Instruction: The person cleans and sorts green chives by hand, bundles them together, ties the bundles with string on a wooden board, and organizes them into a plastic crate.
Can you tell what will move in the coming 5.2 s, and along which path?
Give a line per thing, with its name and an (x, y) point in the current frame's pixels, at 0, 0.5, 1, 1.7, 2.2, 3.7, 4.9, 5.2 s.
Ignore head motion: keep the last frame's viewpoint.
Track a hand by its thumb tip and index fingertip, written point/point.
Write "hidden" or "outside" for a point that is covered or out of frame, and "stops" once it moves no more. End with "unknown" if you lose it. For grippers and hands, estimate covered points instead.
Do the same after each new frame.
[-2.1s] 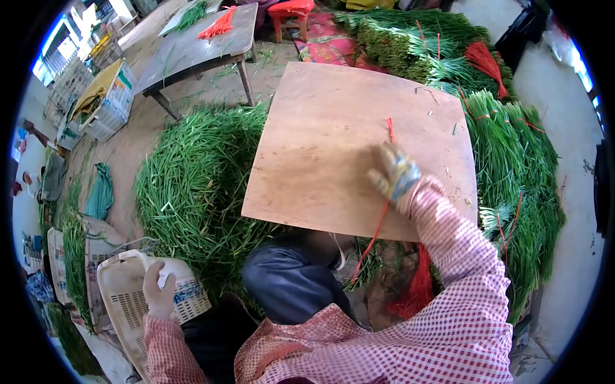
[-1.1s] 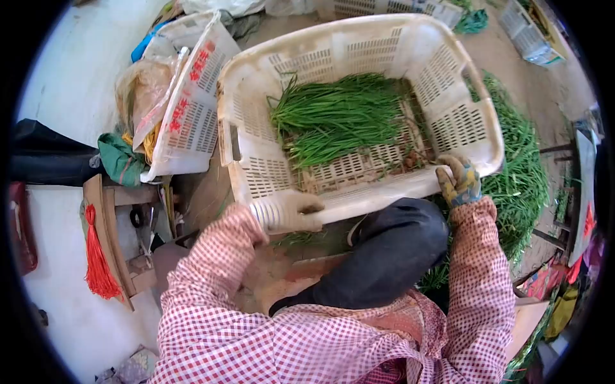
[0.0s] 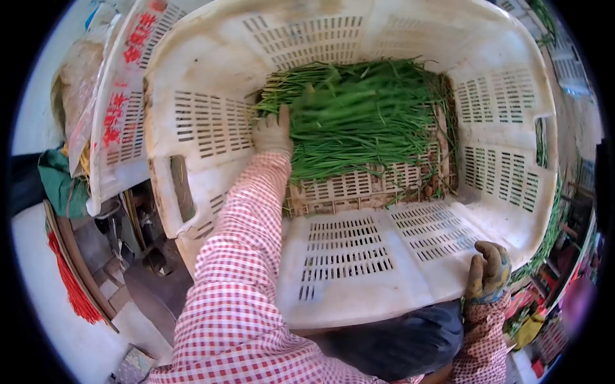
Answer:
white plastic crate: (356, 158) (358, 159) (365, 163) (367, 165) (374, 166) (402, 176) (413, 180) (409, 183)
bunch of green chives: (356, 149) (353, 148) (353, 153) (353, 159) (361, 152) (393, 191) (403, 192) (384, 193)
left hand: (285, 142)/(280, 104) (286, 161)/(291, 134) (294, 175)/(290, 145) (302, 195)/(302, 160) (315, 192)/(289, 144) (362, 194)/(343, 175) (395, 228)/(389, 176) (388, 216)/(391, 185)

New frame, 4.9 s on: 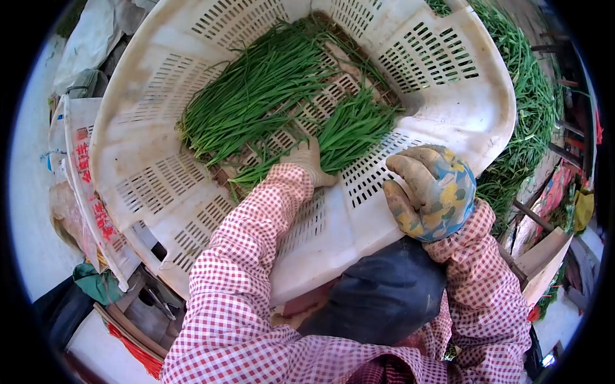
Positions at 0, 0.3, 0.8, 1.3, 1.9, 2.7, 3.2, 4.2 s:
white plastic crate: (298, 134) (296, 140) (293, 138) (263, 125) (234, 118) stops
bunch of green chives: (327, 144) (321, 153) (335, 162) (235, 120) hidden hidden hidden (484, 369)
left hand: (337, 182)/(308, 138) (337, 172)/(324, 142) (333, 187)/(326, 164) (248, 154)/(245, 130) unknown

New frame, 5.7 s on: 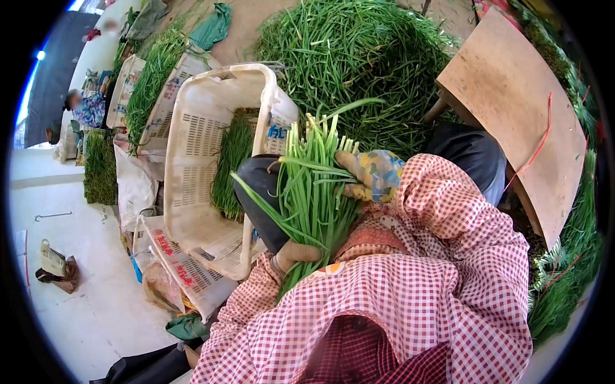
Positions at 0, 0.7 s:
bunch of green chives: (312, 202) (329, 195)
left hand: (319, 255)/(330, 215) (331, 258)/(339, 227)
right hand: (342, 195)/(332, 156) (352, 167)/(336, 154)

